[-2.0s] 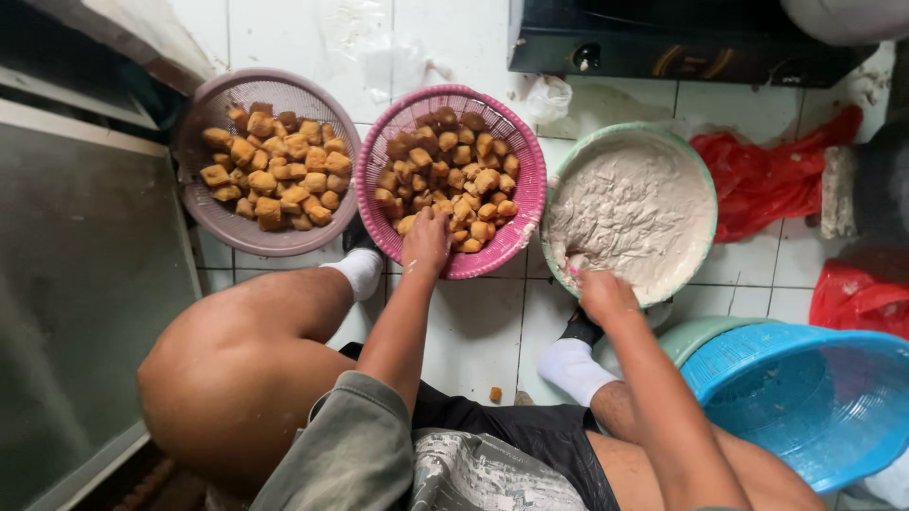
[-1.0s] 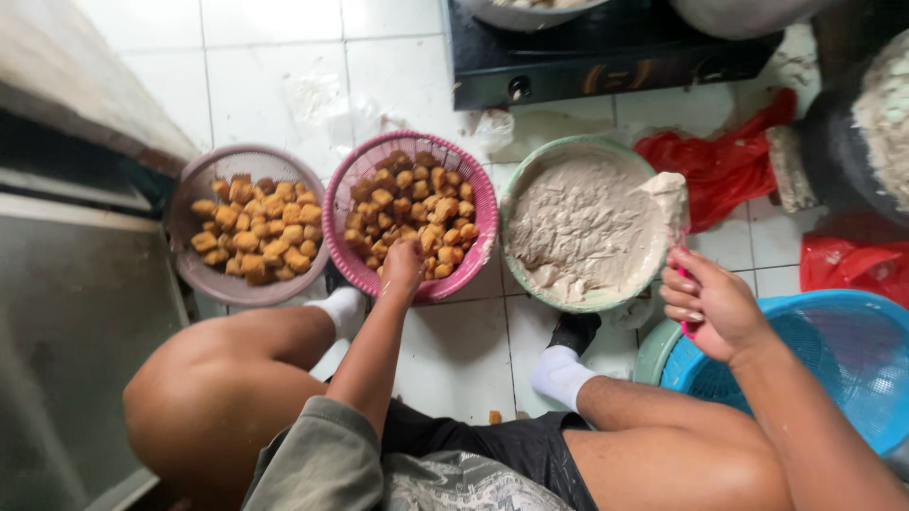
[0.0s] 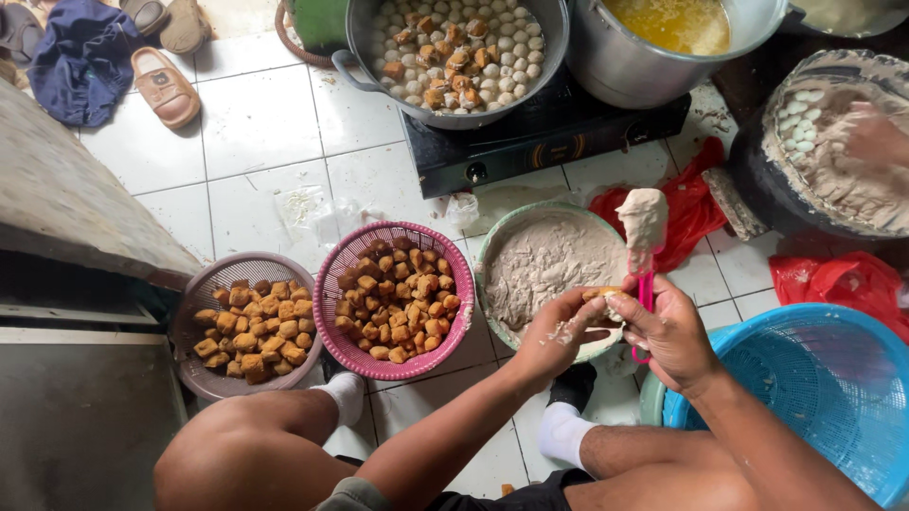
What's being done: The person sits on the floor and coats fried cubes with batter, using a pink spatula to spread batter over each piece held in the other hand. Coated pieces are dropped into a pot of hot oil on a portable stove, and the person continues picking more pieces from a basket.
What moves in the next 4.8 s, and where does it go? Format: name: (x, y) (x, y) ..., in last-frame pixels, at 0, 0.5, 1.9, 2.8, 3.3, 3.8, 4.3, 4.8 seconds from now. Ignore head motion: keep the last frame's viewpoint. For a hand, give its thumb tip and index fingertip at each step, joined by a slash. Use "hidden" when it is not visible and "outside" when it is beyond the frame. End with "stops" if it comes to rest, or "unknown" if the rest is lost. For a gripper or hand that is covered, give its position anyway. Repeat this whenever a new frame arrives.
pink spatula: (643, 264) (622, 278) (686, 269) (668, 270) (609, 275) (623, 265) (584, 294) (599, 267)
fried golden cube: (602, 294) (568, 244) hidden hidden hidden hidden hidden hidden
fried golden cube: hidden hidden hidden hidden (564, 296) (564, 307) (523, 282) (547, 280)
left hand: (595, 301)/(605, 295) (558, 262)/(563, 261) (461, 142)/(475, 122) (403, 324)/(398, 315) (551, 304)/(537, 281) (550, 310)/(539, 281) (532, 280)/(534, 277) (549, 311)/(522, 240)
right hand: (617, 298)/(623, 291) (638, 299)/(610, 315) (700, 288)/(665, 302) (681, 279)/(645, 299) (584, 310)/(592, 310) (588, 317)/(597, 304) (603, 310)/(577, 331) (609, 295)/(606, 285)

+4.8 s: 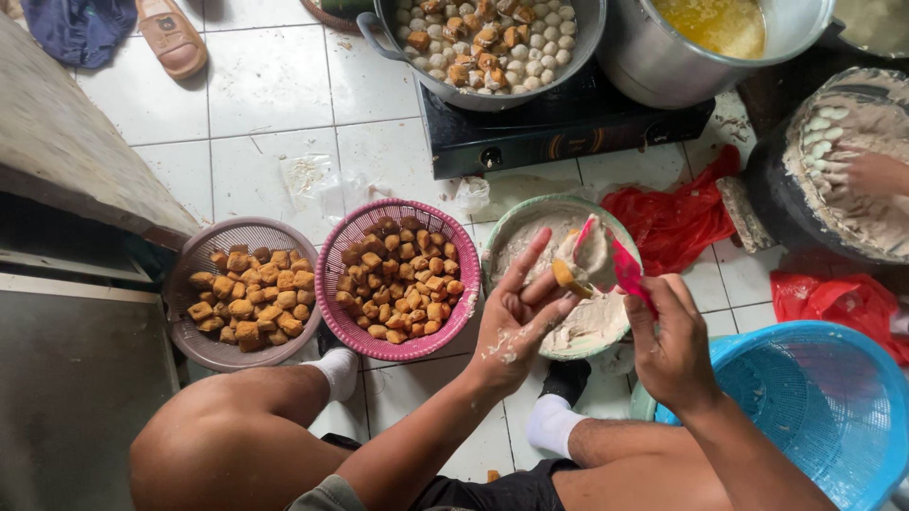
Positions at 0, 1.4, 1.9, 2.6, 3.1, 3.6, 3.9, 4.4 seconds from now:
pink spatula: (619, 267) (631, 268) (608, 301) (586, 332) (552, 337) (642, 295) (649, 289) (625, 295)
fried golden cube: (567, 275) (484, 245) hidden hidden hidden hidden hidden hidden
fried golden cube: hidden hidden hidden hidden hidden (543, 278) (610, 319) (604, 327)
left hand: (567, 307)/(543, 232) (503, 231)/(483, 220) unknown
right hand: (628, 296)/(624, 286) (647, 295)/(620, 301) unknown

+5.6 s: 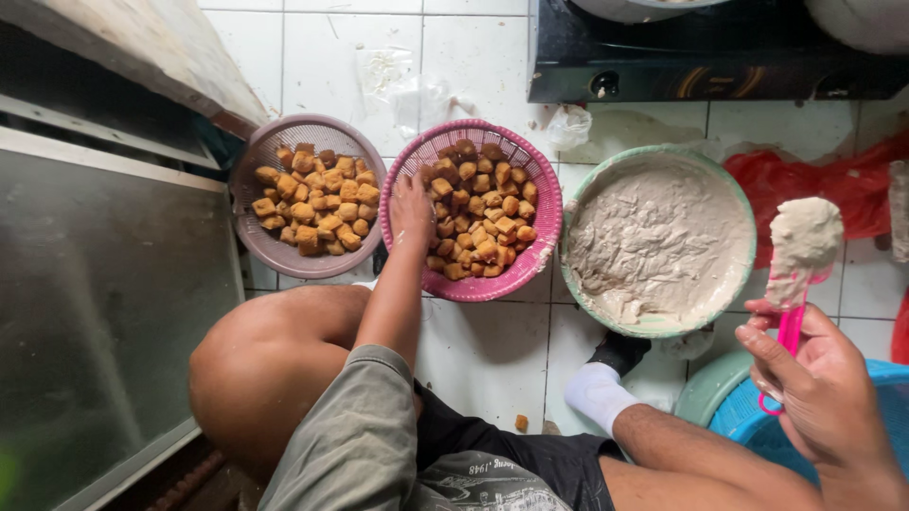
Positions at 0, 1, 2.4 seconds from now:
pink spatula: (793, 294) (805, 288) (737, 312)
fried golden cube: hidden (706, 311) (680, 258)
left hand: (424, 191)/(419, 167) (704, 324)/(693, 312) (669, 252)/(661, 254)
right hand: (750, 337)/(752, 311) (728, 331)/(747, 323) (759, 334)/(705, 348)

